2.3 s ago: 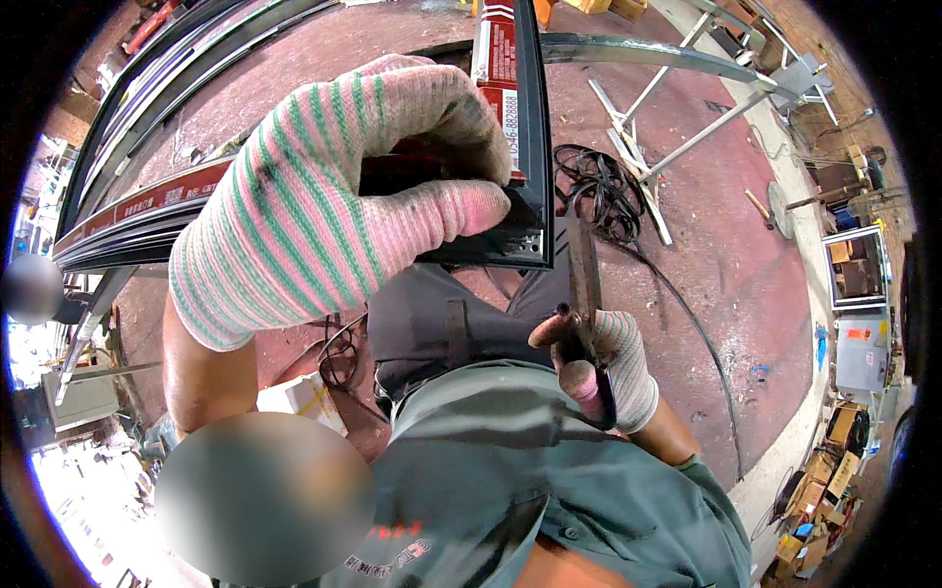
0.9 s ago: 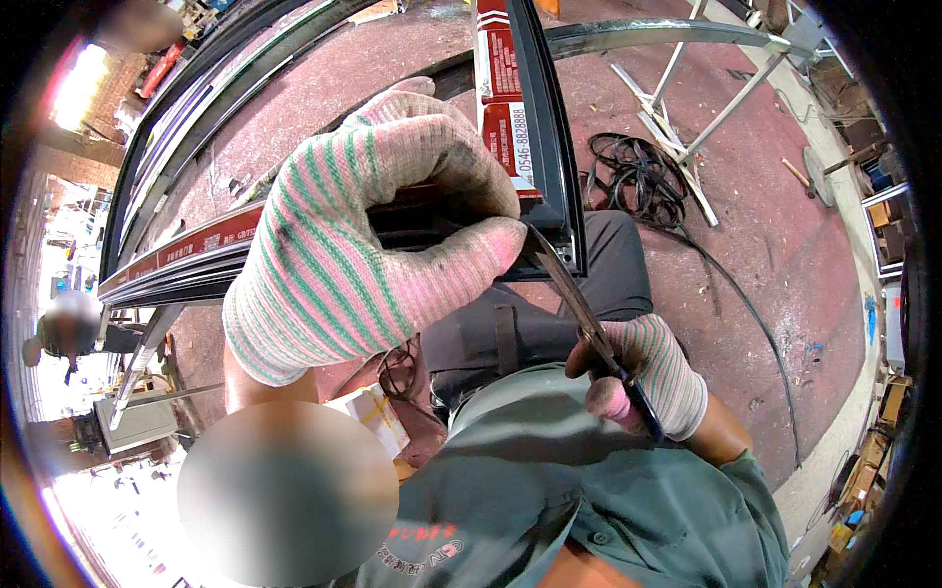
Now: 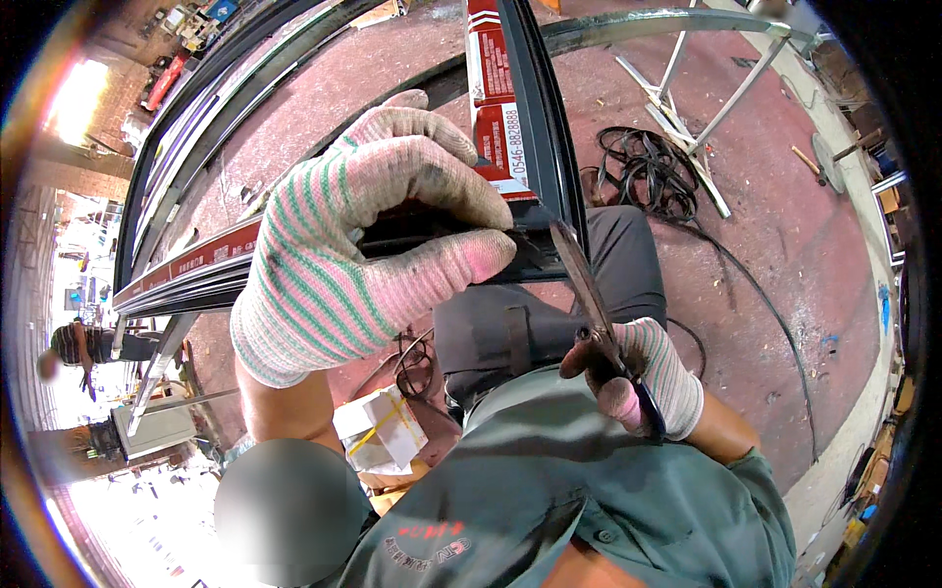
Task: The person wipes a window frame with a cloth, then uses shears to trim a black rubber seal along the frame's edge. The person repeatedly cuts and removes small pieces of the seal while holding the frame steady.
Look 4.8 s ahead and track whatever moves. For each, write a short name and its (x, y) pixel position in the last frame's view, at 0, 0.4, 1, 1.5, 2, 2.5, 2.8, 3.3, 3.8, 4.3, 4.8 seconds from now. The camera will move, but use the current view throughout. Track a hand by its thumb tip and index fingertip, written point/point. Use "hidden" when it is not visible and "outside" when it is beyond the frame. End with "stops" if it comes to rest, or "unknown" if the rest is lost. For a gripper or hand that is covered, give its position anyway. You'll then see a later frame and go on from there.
black window frame with red tape: (542, 176) (540, 179) (539, 181) (546, 178) (546, 184) (541, 182) (537, 187) (535, 188) (525, 201) (490, 212) (388, 163)
large black-handled shears: (603, 331) (595, 333) (602, 327) (632, 307) (639, 307) (656, 300) (656, 302) (655, 302) (655, 298) (666, 286) (725, 256)
left hand: (507, 269)/(470, 222) (502, 273)/(474, 226) (507, 259)/(481, 217) (505, 272)/(485, 222) (505, 251)/(498, 224) (529, 217)/(456, 118) (533, 214)/(470, 110) (481, 229)/(432, 149) (477, 225)/(437, 147) (340, 234)/(332, 173) (201, 244)/(212, 212)
right hand: (582, 409)/(579, 374) (574, 416)/(584, 360) (558, 398)/(595, 347) (594, 360)/(591, 348) (604, 345)/(597, 344) (632, 334)/(615, 337) (634, 331)/(620, 342) (634, 329)/(617, 341) (629, 340)/(614, 340) (657, 310)/(632, 327) (724, 240)/(703, 269)

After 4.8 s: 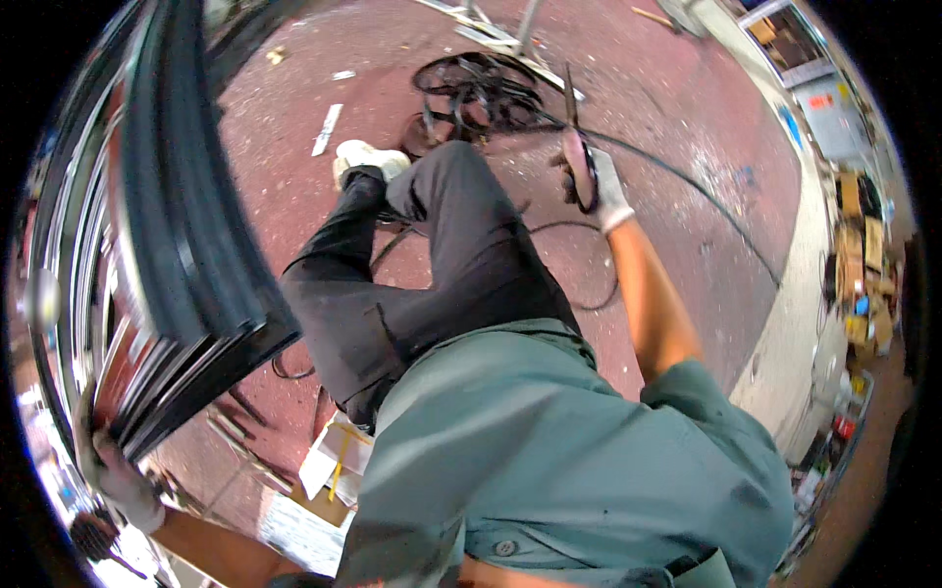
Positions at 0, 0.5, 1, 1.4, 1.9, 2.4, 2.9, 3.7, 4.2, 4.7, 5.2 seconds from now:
black window frame with red tape: (184, 250) (116, 214) (206, 129) (184, 89) (164, 238) (72, 240) (45, 189) hidden (111, 238) (156, 308) (204, 394)
large black-handled shears: (575, 147) (571, 234) (555, 200) (516, 180) (520, 206) (518, 233) (454, 239) (455, 241) (488, 200) (549, 119) (569, 121)
short black rubber seal strip: hidden (509, 226) (509, 226) (509, 226) (509, 226) (509, 226) (509, 226) (442, 243) (460, 209) (489, 162) (463, 192)
left hand: (94, 429)/(87, 393) (74, 408)/(84, 354) (159, 218)/(138, 202) (241, 252)/(154, 213) (130, 580)/(165, 498) (91, 495)/(125, 464) (96, 391)/(126, 393) (104, 348)/(120, 355) (148, 417)/(154, 407) (260, 462)/(249, 443) (496, 277)/(469, 253)
right hand: (567, 131)/(557, 171) (562, 229)/(575, 250) (543, 188)/(550, 207) (501, 174)/(514, 191) (510, 198)/(517, 207) (516, 231)/(524, 236) (463, 244)/(464, 242) (459, 246)/(459, 246) (480, 213)/(483, 206) (496, 152)/(506, 144) (483, 149)/(502, 153)

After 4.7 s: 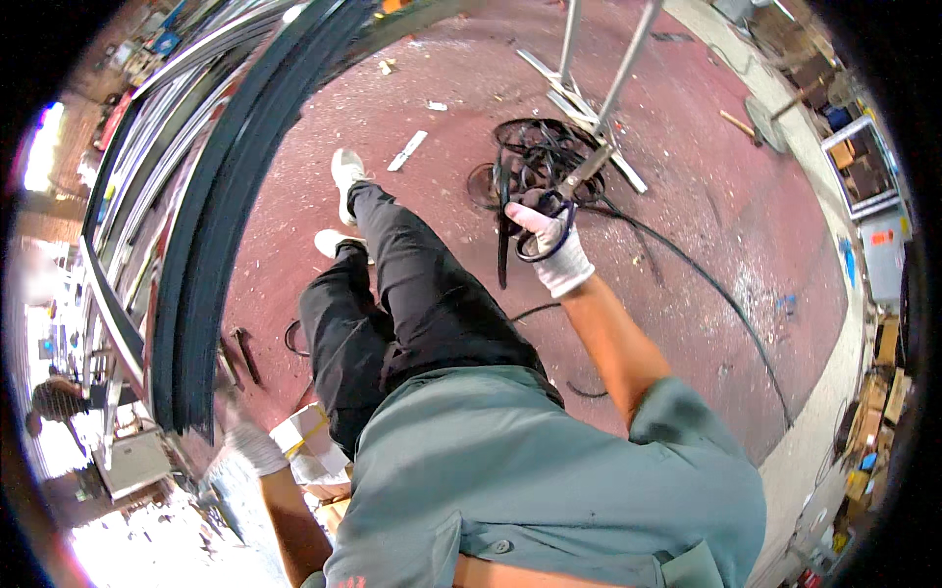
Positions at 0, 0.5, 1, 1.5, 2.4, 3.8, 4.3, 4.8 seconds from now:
black window frame with red tape: (206, 235) (212, 304) stops
large black-handled shears: (562, 194) (532, 191) (528, 163) (504, 220) (414, 256) (336, 338) (347, 361) (358, 353)
short black rubber seal strip: (503, 220) (426, 239) (368, 239) (288, 290) (322, 325) (319, 333) (160, 389) (169, 361)
left hand: (230, 387)/(230, 371) (451, 309)/(445, 287) (332, 305)/(332, 296) (309, 300)/(312, 283) (334, 328)/(354, 314) (302, 323)/(328, 308) (298, 353)/(319, 327) (317, 338)/(336, 320)
right hand: (507, 213)/(518, 208) (459, 202)/(473, 208) (487, 161)/(492, 171) (477, 238)/(481, 241) (404, 292)/(405, 268) (360, 328)/(351, 314) (183, 378)/(157, 368) (179, 360)/(159, 349)

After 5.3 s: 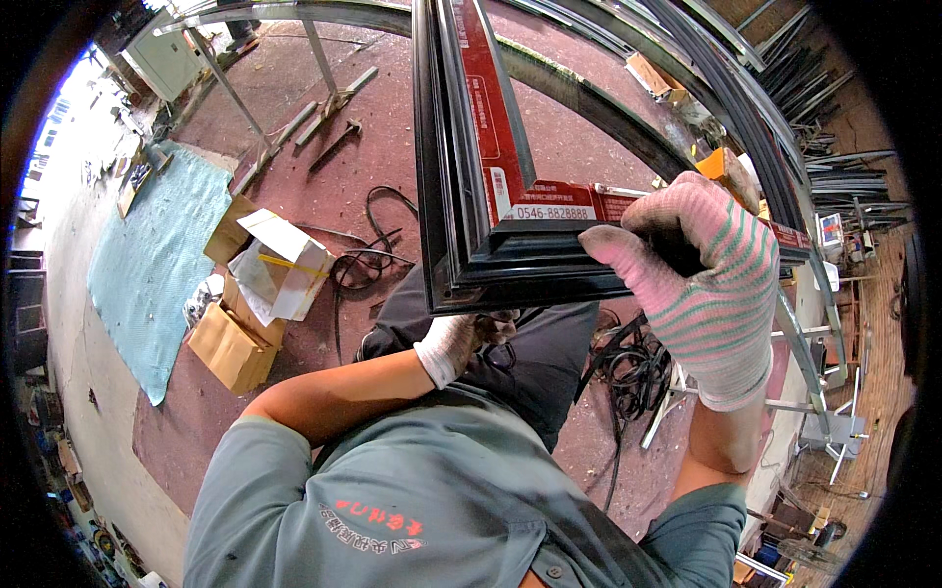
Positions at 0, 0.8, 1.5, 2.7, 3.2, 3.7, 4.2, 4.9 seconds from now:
black window frame with red tape: (537, 250) (537, 250) (537, 250) (533, 245) (517, 240) (533, 247) (550, 247) (567, 247)
large black-handled shears: (497, 344) (496, 347) (498, 328) (315, 289) (304, 278) (296, 284) (329, 316) (346, 305)
short black rubber seal strip: (611, 243) (605, 240) (622, 232) (602, 227) (588, 226) (571, 235) (598, 236) (645, 237)
left hand: (493, 291)/(503, 303) (495, 310)/(504, 308) (498, 299)/(494, 282) (467, 227)/(393, 160) (457, 210)/(393, 156) (463, 223)/(402, 154) (459, 206)/(395, 198) (374, 217)/(353, 232)
right hand: (602, 237)/(640, 225) (529, 263)/(558, 153) (555, 251)/(578, 171) (576, 255)/(596, 196) (560, 253)/(589, 191) (582, 255)/(599, 195) (607, 267)/(623, 180) (685, 251)/(655, 200)

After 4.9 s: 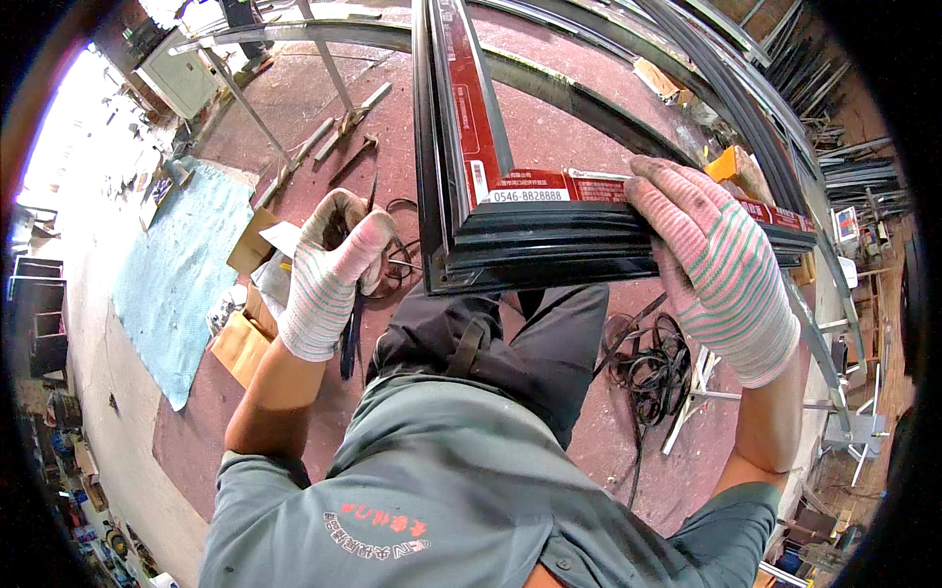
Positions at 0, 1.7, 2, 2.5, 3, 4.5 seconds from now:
black window frame with red tape: (559, 235) (557, 218) (548, 222) (560, 229) (558, 230) (491, 224)
large black-handled shears: (358, 294) (414, 351) (415, 345) (390, 311) (411, 342) (316, 320)
short black rubber seal strip: (633, 220) (646, 206) (644, 207) (658, 214) (698, 224) (597, 219)
left hand: (381, 214)/(364, 230) (434, 229)/(419, 241) (403, 237)/(397, 247) (353, 224)/(365, 246) (410, 298)/(384, 294) (283, 250)/(289, 239)
right hand: (674, 233)/(638, 184) (644, 229)/(641, 180) (641, 221)/(636, 178) (669, 225)/(657, 181) (700, 239)/(696, 188) (608, 231)/(610, 167)

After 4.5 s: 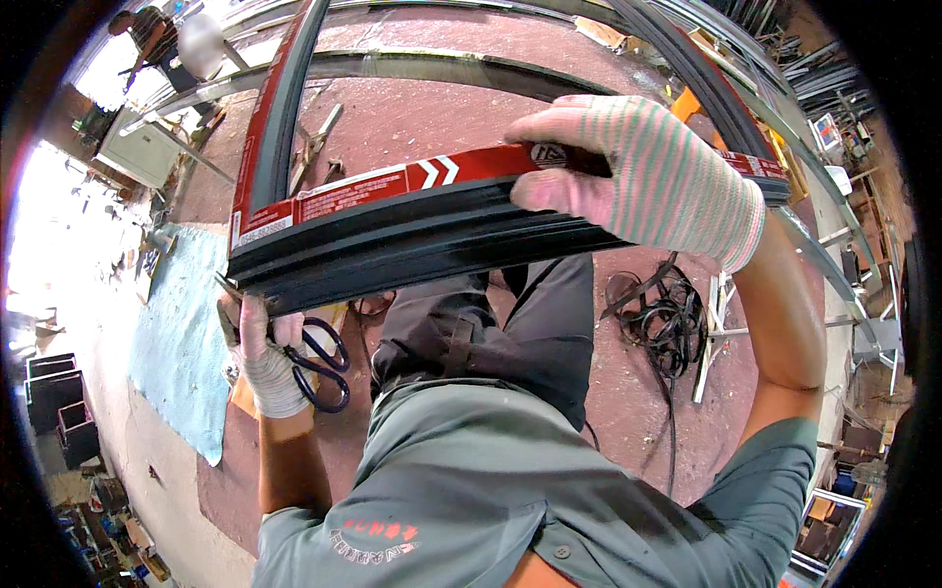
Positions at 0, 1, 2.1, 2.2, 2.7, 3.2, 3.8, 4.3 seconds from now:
black window frame with red tape: (442, 220) (428, 217) (462, 199) (462, 199) (462, 199) (541, 170) (504, 207) (519, 200)
large black-handled shears: (294, 353) (290, 352) (388, 349) (408, 348) (518, 353) (679, 346) (744, 340) (785, 318)
short black rubber seal strip: (530, 188) (515, 187) (572, 206) (572, 206) (572, 206) (602, 224) (616, 257) (645, 249)
left hand: (250, 297)/(253, 286) (243, 287)/(246, 287) (340, 295)/(350, 299) (365, 292)/(371, 291) (463, 308)/(437, 179) (485, 233)/(461, 121) (376, 250)/(340, 134) (475, 271)/(481, 130)
right hand: (530, 199)/(520, 133) (517, 199)/(517, 124) (397, 384)/(390, 368) (407, 382)/(400, 366) (505, 367)/(517, 346) (662, 312)/(659, 305) (693, 306)/(700, 306) (743, 282)/(756, 266)

